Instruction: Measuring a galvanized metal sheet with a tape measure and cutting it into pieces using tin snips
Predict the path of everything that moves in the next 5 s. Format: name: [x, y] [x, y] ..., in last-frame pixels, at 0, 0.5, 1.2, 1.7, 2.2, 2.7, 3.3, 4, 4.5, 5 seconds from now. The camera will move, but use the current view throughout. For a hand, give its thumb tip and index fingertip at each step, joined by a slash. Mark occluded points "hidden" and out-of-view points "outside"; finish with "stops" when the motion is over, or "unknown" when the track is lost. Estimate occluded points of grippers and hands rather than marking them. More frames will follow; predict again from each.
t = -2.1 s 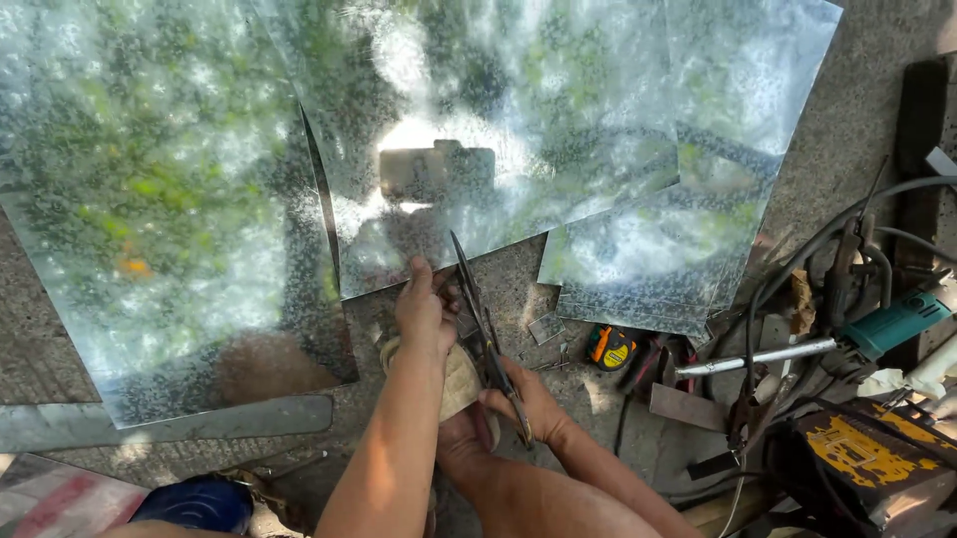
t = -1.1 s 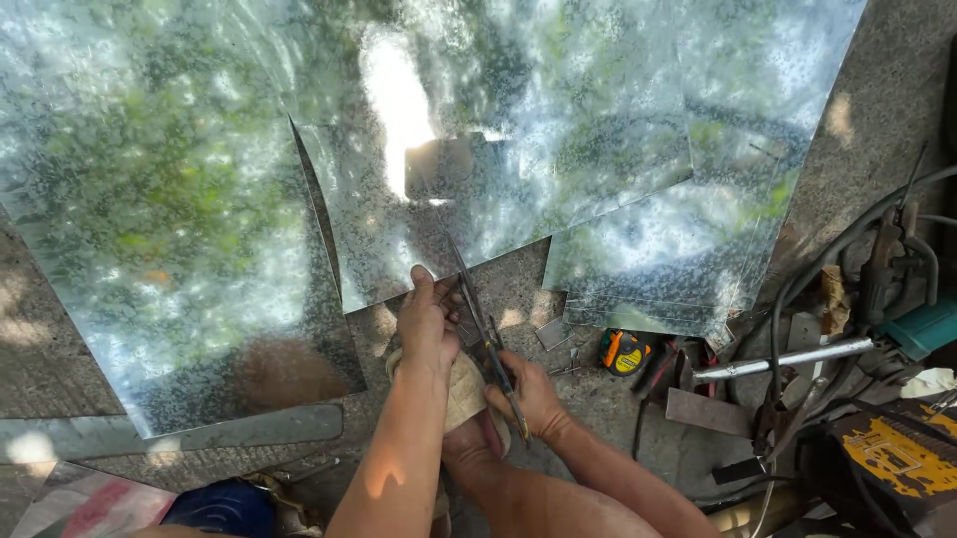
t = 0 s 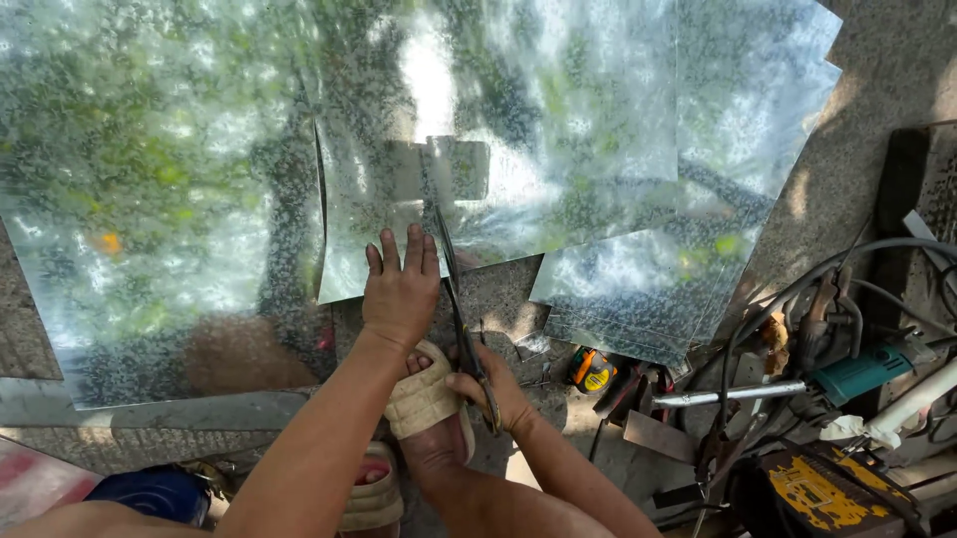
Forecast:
tin snips: [462, 329] [459, 317] [460, 321] [458, 304] [466, 305] [465, 310] [466, 327] [468, 306] [473, 307] [465, 323]
large galvanized metal sheet: [501, 127] [505, 122] [505, 113] [517, 117] [519, 130] [527, 152] [538, 149] [549, 158] stops
curved metal offcut strip: [377, 239] [377, 232] [376, 225] [374, 215] [385, 214] [392, 247] [394, 242] [399, 241] [406, 258] [393, 266]
left hand: [418, 269]/[429, 233] [419, 266]/[428, 232] [434, 266]/[439, 241] [432, 281]/[441, 248] [433, 304]/[447, 262] [445, 362]/[454, 316] [440, 364]/[454, 318] [451, 385]/[466, 333] [456, 424]/[472, 364] [448, 439]/[463, 382]
right hand: [448, 375]/[452, 357] [455, 364]/[457, 357] [446, 360]/[451, 344] [449, 350]/[454, 336] [451, 340]/[456, 331] [453, 371]/[456, 341] [450, 359]/[467, 345] [466, 334]/[466, 329] [466, 355]/[470, 331] [460, 352]/[465, 340]

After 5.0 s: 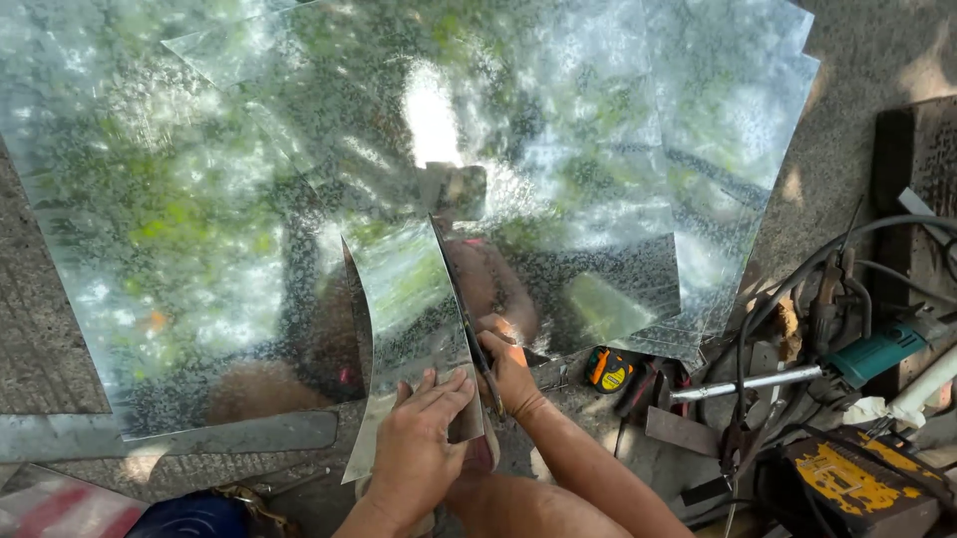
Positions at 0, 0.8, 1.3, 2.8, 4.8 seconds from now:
tin snips: [473, 336] [467, 303] [524, 261] [434, 286] [426, 216]
large galvanized metal sheet: [538, 179] [548, 183] [558, 187] [517, 181] [552, 194]
curved metal offcut strip: [401, 284] [405, 279] [410, 287] [382, 291] [401, 267]
left hand: [462, 450]/[473, 393] [462, 467]/[475, 409] [471, 488]/[477, 432] [429, 490]/[444, 470] [445, 447]/[461, 446]
right hand: [469, 365]/[473, 354] [465, 334]/[470, 320] [475, 343]/[478, 325] [436, 308]/[441, 295] [423, 230]/[418, 207]

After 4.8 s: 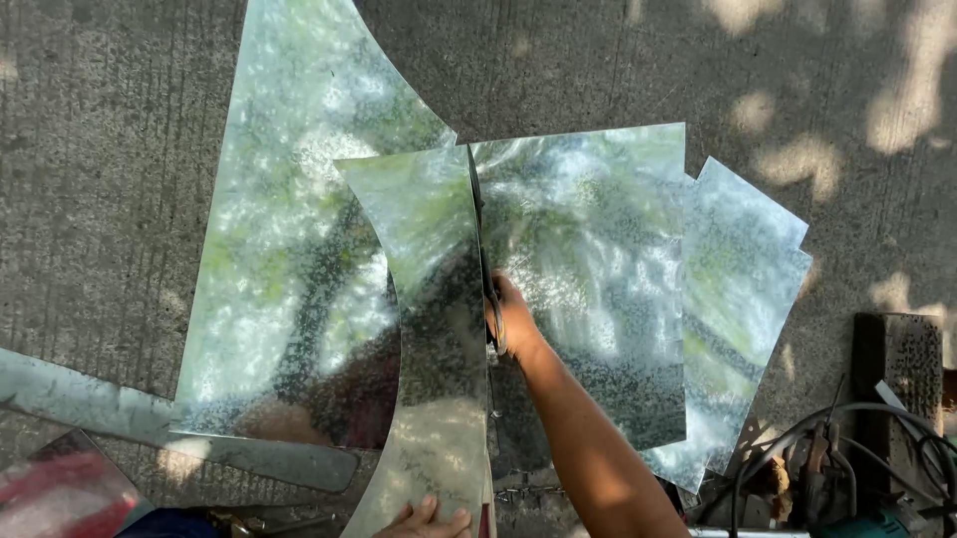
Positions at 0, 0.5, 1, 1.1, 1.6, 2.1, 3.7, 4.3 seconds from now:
tin snips: [489, 284] [473, 256] [513, 307] [526, 315] [539, 317] [539, 317] hidden [628, 449]
large galvanized metal sheet: [583, 296] [580, 281] [580, 281] [580, 281] [580, 281] [580, 281] [580, 281] [588, 275]
curved metal offcut strip: [441, 336] [405, 338] [449, 339] [459, 331] [473, 275] [464, 251] [262, 438] [262, 438]
left hand: [453, 512]/[466, 517] [459, 537]/[456, 519] outside/[470, 531] [451, 537]/[482, 508] [451, 224]/[499, 169] [500, 301]/[477, 255] [123, 408]/[92, 408] [559, 421]/[552, 437]
right hand: [484, 295]/[482, 278] [472, 284]/[472, 276] [536, 365]/[548, 307] [529, 390]/[527, 321] [464, 334]/[466, 348] [523, 359]/[550, 327] [594, 376]/[603, 335] [617, 492]/[630, 481]

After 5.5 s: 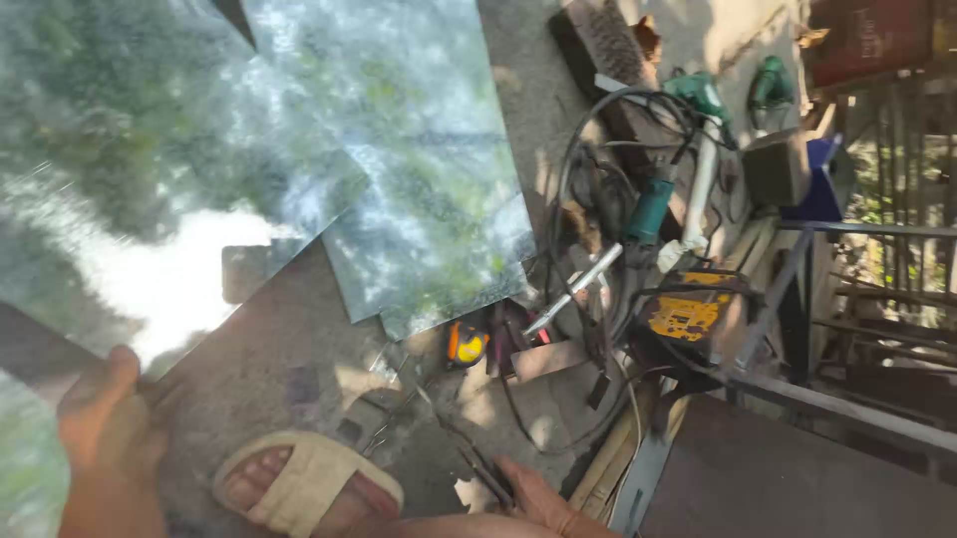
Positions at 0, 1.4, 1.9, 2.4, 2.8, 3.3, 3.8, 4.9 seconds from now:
tin snips: [449, 430] [294, 415] [295, 409] [294, 412] [292, 414] [292, 414] [296, 415] [391, 423]
large galvanized metal sheet: [165, 172] [150, 187] [147, 181] [145, 183] [141, 186] [129, 193] [140, 194] outside
left hand: [108, 344]/[127, 358] [151, 367]/[179, 358] [152, 369]/[179, 359] [167, 370]/[178, 359] [160, 371]/[176, 358] [162, 375]/[177, 366] [167, 374]/[185, 370] [87, 405]/[137, 375]
right hand: [491, 503]/[481, 469] [317, 472]/[309, 442] [321, 466]/[314, 439] [331, 473]/[318, 449] [327, 467]/[323, 449] [329, 479]/[316, 446] [326, 474]/[320, 450] [415, 473]/[398, 432]

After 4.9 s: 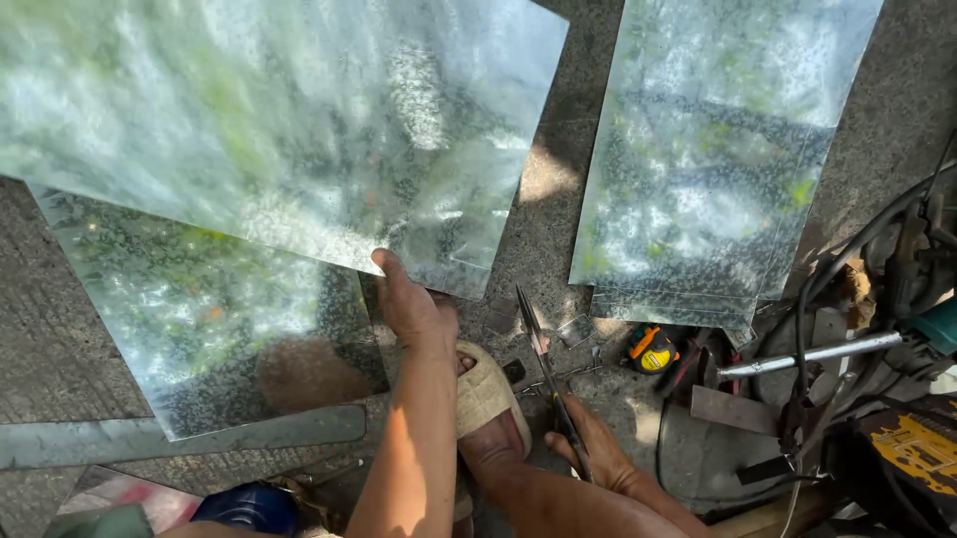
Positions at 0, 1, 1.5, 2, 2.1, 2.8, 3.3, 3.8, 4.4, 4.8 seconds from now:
tin snips: [552, 386] [521, 355] [518, 348] [511, 337] [511, 335] [514, 338] [528, 352] [549, 387] [561, 377] [577, 361]
large galvanized metal sheet: [299, 120] [280, 179] [278, 175] [273, 161] [274, 157] [276, 161] [294, 145] [288, 188] [248, 160] [287, 143]
small square metal offcut: hidden [506, 244] [507, 244] [499, 240] [499, 241] [499, 246] [501, 280] [503, 314] stops
left hand: [380, 252]/[406, 246] [429, 260]/[450, 277] [429, 264]/[449, 283] [431, 261]/[447, 279] [430, 261]/[447, 278] [430, 264]/[447, 282] [454, 270]/[473, 298] [507, 218]/[519, 206] [446, 314]/[439, 315] [110, 313]/[110, 336]
right hand: [553, 440]/[550, 397] [511, 401]/[510, 377] [512, 396]/[511, 373] [512, 385]/[515, 372] [512, 384]/[515, 371] [513, 387]/[514, 374] [528, 415]/[533, 393] [548, 436]/[555, 420] [548, 427]/[555, 414] [564, 418]/[564, 395]

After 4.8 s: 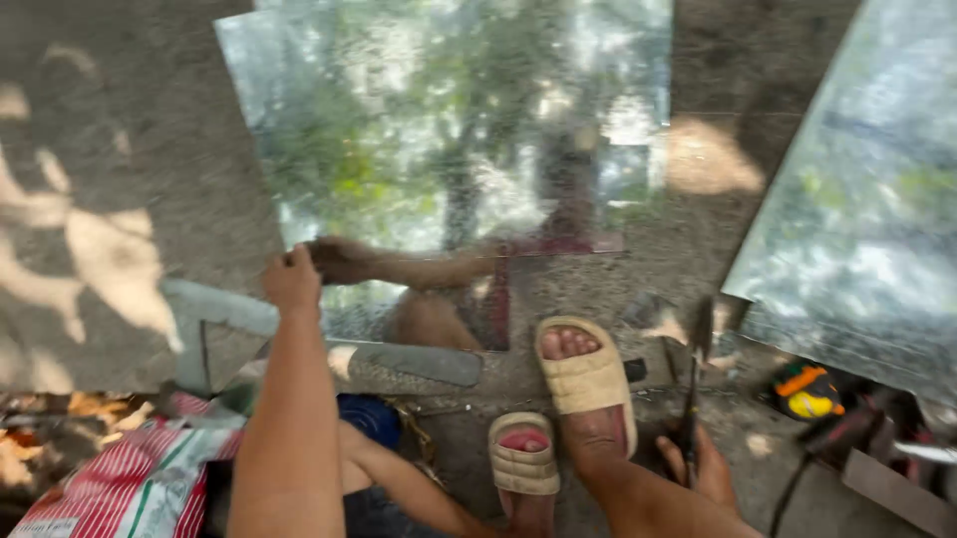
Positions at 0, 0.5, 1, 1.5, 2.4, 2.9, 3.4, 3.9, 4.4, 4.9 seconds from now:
tin snips: [694, 392] [688, 394] [687, 425] [627, 406] [602, 352] [600, 352] [601, 354] [598, 347] [620, 394] [664, 400]
large galvanized metal sheet: [456, 127] [446, 133] [471, 139] [657, 104] [648, 129] [645, 130] [647, 126] [647, 125] [655, 82] [471, 117]
left hand: [299, 244]/[293, 263] [279, 247]/[269, 268] [284, 312]/[304, 312] [530, 231]/[537, 237] [535, 245]/[543, 255] [530, 249]/[539, 263] [532, 247]/[541, 259] [533, 244]/[532, 252] [502, 184]/[525, 207] [497, 254]/[519, 270]
right hand: [666, 446]/[670, 423] [660, 445]/[665, 424] [662, 470]/[676, 458] [626, 464]/[632, 428] [594, 406]/[602, 388] [594, 412]/[602, 390] [596, 406]/[599, 388] [598, 398]/[601, 386] [635, 458]/[629, 415] [656, 460]/[656, 432]

